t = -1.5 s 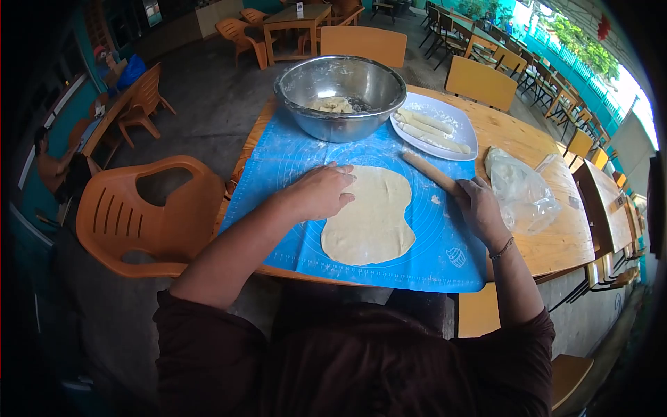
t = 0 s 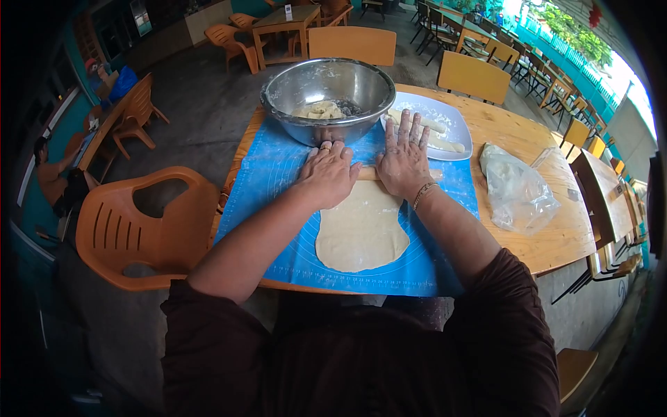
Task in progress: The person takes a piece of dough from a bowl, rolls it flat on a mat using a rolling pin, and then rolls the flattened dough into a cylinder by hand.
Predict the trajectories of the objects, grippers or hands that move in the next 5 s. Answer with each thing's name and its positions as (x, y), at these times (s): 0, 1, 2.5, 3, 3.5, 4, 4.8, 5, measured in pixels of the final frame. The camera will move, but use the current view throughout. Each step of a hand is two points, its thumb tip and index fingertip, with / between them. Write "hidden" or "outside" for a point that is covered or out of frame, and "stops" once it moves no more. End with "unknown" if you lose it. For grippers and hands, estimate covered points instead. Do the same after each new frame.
wooden rolling pin: (373, 173) (369, 187) (370, 187) (369, 181) (372, 205) (374, 210) (373, 266) (369, 245)
left hand: (360, 168)/(345, 153) (374, 215)/(348, 172) (374, 223)/(350, 174) (375, 196)/(349, 160) (363, 237)/(345, 187) (370, 186)/(354, 164) (376, 315)/(363, 252) (380, 266)/(358, 209)
right hand: (380, 155)/(394, 119) (375, 183)/(396, 147) (369, 192)/(389, 154) (367, 181)/(384, 151) (377, 234)/(387, 192) (381, 166)/(391, 143) (391, 288)/(403, 236) (385, 246)/(401, 202)

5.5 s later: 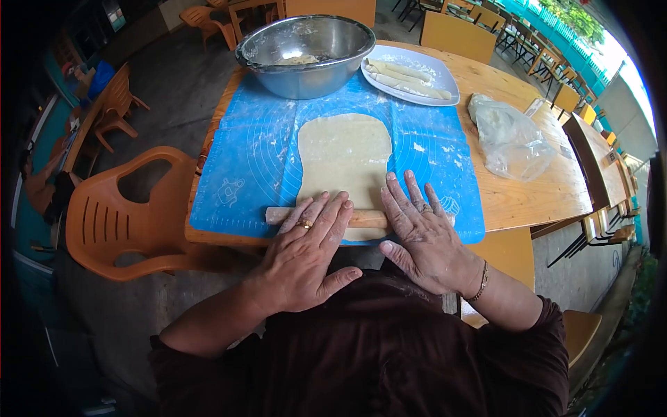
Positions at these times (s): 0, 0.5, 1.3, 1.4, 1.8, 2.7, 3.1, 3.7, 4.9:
wooden rolling pin: (360, 218) (353, 206) (351, 219) (350, 218) (347, 210) (348, 158) (403, 129) (418, 133) (358, 168)
left hand: (360, 271)/(347, 203) (359, 235)/(334, 173) (347, 259)/(320, 192) (347, 262)/(322, 195) (345, 233)/(316, 174) (324, 128)/(314, 115) (343, 157)/(330, 119) (346, 180)/(323, 139) (326, 181)/(320, 143)
right hand: (382, 248)/(388, 189) (372, 219)/(385, 166) (364, 237)/(375, 177) (363, 242)/(372, 181) (359, 220)/(372, 167) (364, 166)/(374, 138) (438, 162)/(438, 147) (450, 157)/(442, 146) (399, 180)/(396, 162)

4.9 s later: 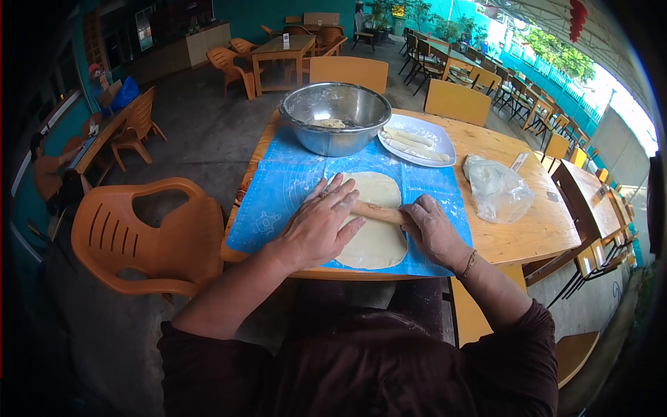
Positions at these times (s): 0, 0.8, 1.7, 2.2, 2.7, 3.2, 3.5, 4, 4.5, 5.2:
wooden rolling pin: (377, 213) (364, 195) (368, 195) (365, 181) (361, 174) (358, 174) (387, 175) (432, 184) (434, 190) (434, 190)
left hand: (356, 219)/(351, 191) (356, 212)/(325, 175) (369, 230)/(346, 183) (364, 204)/(337, 167) (361, 201)/(336, 163) (371, 227)/(356, 188) (377, 249)/(363, 210) (376, 249)/(363, 209) (374, 251)/(364, 211) (353, 217)/(337, 202)
right hand: (407, 225)/(406, 210) (396, 190)/(395, 174) (393, 215)/(397, 184) (380, 184)/(390, 160) (376, 188)/(383, 164) (385, 178)/(381, 173) (424, 180)/(420, 175) (451, 201)/(452, 188) (483, 227)/(492, 209) (473, 233)/(492, 213)

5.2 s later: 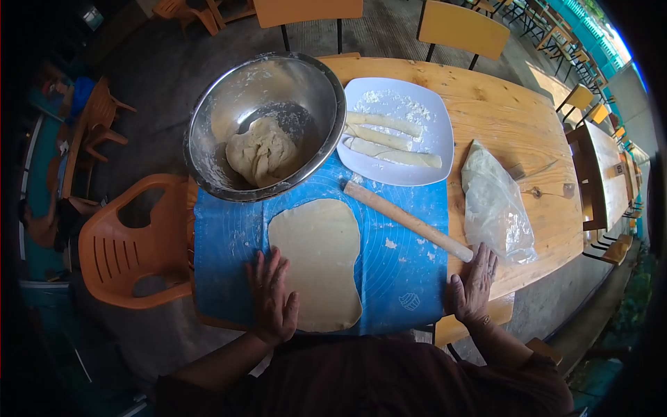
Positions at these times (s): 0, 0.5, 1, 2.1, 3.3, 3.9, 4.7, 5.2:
left hand: (297, 297)/(283, 262) (324, 303)/(290, 263) (324, 331)/(309, 311) (303, 295)/(279, 256) unknown
right hand: (450, 278)/(485, 246) (448, 279)/(484, 245) (471, 277)/(469, 269) (308, 269)/(328, 225) (381, 266)/(427, 241) (331, 276)/(370, 235) (267, 266)/(289, 217) (253, 279)/(275, 229)

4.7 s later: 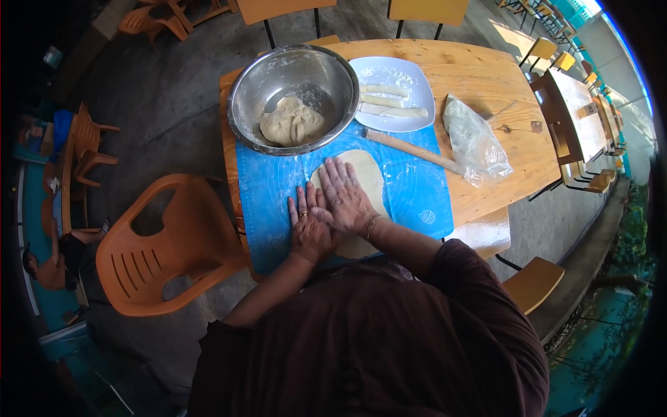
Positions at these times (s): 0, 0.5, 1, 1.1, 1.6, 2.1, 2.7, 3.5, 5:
right hand: (314, 208)/(325, 166) (305, 221)/(315, 177) (352, 228)/(351, 212) (406, 200)/(410, 203) (477, 153)/(471, 152) (456, 119)/(453, 113) (500, 127)/(508, 139) (343, 267)/(324, 234) (385, 213)/(376, 195)

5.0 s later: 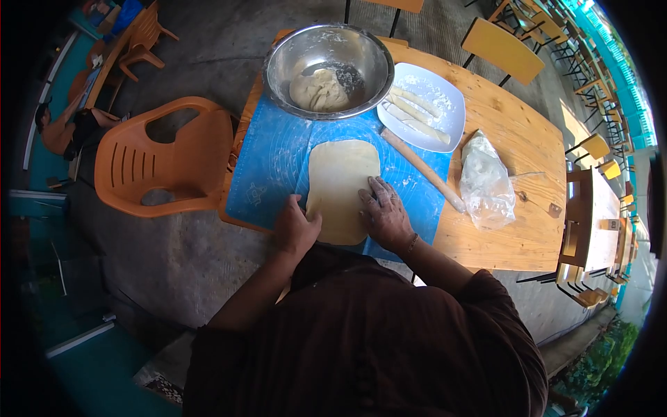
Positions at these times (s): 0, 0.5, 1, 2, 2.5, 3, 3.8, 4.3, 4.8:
left hand: (319, 212)/(300, 201) (319, 215)/(309, 211) (316, 202)/(314, 200) (321, 222)/(317, 218) (322, 230)/(324, 221) (326, 230)/(332, 225) (319, 237)/(329, 233) stops
right hand: (365, 213)/(363, 191) (346, 245)/(348, 214) (346, 234)/(351, 231) (352, 227)/(354, 225) (350, 235)/(351, 232) (353, 237)/(351, 235) (350, 246)/(346, 236) (348, 248)/(343, 236) (346, 247)/(341, 235)

